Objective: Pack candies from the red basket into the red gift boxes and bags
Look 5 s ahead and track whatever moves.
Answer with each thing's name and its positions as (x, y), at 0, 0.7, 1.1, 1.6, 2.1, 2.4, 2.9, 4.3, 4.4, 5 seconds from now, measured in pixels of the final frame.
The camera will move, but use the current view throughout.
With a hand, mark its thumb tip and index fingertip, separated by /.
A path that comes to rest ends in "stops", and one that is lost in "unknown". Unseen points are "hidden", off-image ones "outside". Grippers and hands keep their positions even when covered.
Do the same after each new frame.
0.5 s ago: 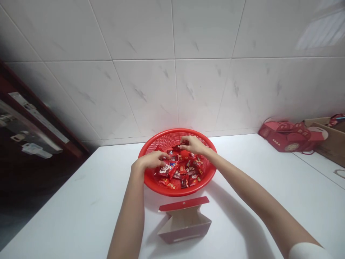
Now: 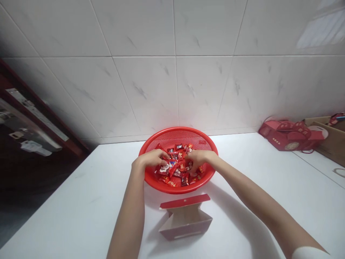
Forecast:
bunch of red wrapped candies: hidden hidden hidden hidden (175, 146) (194, 132) (200, 133) (198, 134) stops
red candy packet with white label: (166, 168) (161, 169) (159, 159) (162, 158) (179, 150) (190, 145) stops
left hand: (166, 165)/(170, 162) (163, 164)/(167, 159) (160, 153)/(163, 145) (165, 154)/(168, 147) (171, 151)/(172, 147) (166, 160)/(168, 156) (165, 170)/(167, 163) (177, 159)/(181, 155) (177, 160)/(181, 155) (180, 150)/(183, 149)
right hand: (191, 173)/(188, 165) (178, 172)/(166, 162) (176, 143)/(179, 147) (175, 156)/(171, 154) (174, 148)/(176, 147) (191, 130)/(192, 130) (198, 132)/(198, 131) (195, 134)/(195, 132) stops

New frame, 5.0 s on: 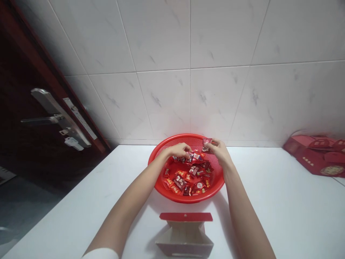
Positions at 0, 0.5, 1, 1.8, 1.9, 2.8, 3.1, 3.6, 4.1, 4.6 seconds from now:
left hand: (189, 159)/(192, 157) (184, 165)/(186, 165) (190, 169)/(190, 165) (191, 167)/(191, 165) (190, 165)/(193, 163) (186, 155)/(194, 154) (184, 154)/(188, 156) (185, 161)/(183, 163) (197, 160)/(202, 159) (199, 171)/(206, 163)

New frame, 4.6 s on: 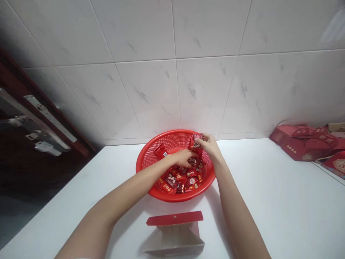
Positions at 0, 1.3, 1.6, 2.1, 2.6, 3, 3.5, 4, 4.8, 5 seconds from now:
left hand: (191, 168)/(199, 159) (187, 147)/(182, 148) (179, 154)/(184, 150) (182, 163)/(184, 162) (183, 165)/(184, 164) (184, 157)/(186, 157) (183, 153)/(183, 150) (183, 153)/(183, 151) (181, 153)/(185, 153) (180, 154)/(184, 155)
right hand: (195, 139)/(195, 138) (195, 140)/(195, 137) (194, 140)/(195, 138) (193, 137)/(194, 137) (201, 129)/(203, 135) (202, 127)/(204, 137) (203, 132)/(203, 137) (203, 133)/(202, 137) (199, 135)/(200, 139) (200, 135)/(202, 140)

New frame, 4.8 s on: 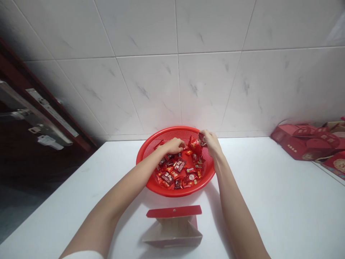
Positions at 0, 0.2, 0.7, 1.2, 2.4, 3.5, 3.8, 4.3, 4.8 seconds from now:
left hand: (181, 149)/(185, 150) (180, 151)/(184, 152) (180, 165)/(184, 165) (191, 165)/(191, 164) (190, 148)/(182, 152) (179, 159)/(181, 158) (171, 173)/(176, 167) (186, 160)/(183, 159) (185, 150)/(183, 152)
right hand: (199, 132)/(201, 136) (200, 132)/(202, 137) (199, 133)/(202, 138) (197, 135)/(201, 140) (197, 134)/(200, 139) (190, 141)/(195, 138) (191, 141)/(196, 137) (192, 136)/(197, 134) (192, 137)/(198, 135)

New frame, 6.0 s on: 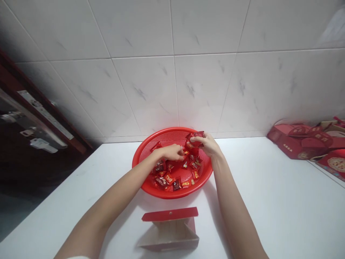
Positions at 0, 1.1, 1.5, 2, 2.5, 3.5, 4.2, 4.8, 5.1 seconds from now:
left hand: (183, 161)/(180, 163) (192, 139)/(185, 140) (186, 145)/(178, 151) (169, 151)/(170, 152) (167, 160)/(166, 159) (170, 160)/(167, 165) (175, 159)/(180, 158) (171, 161)/(175, 163) (170, 161)/(175, 164)
right hand: (190, 139)/(196, 138) (187, 144)/(189, 138) (192, 142)/(192, 138) (193, 142)/(195, 138) (190, 139)/(195, 139) (191, 140)/(193, 141) (190, 144)/(192, 144) stops

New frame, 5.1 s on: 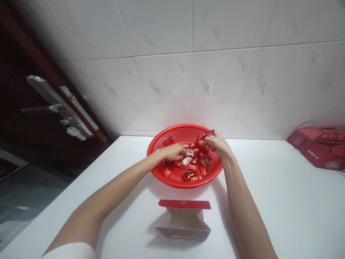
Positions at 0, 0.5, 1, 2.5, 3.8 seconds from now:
left hand: (181, 156)/(185, 160) (184, 161)/(183, 161) (185, 164)/(185, 160) (172, 155)/(176, 150) (181, 146)/(184, 146)
right hand: (205, 141)/(207, 142) (201, 140)/(206, 140) (206, 138)/(206, 134) (200, 138)/(203, 136) (200, 139)/(203, 133)

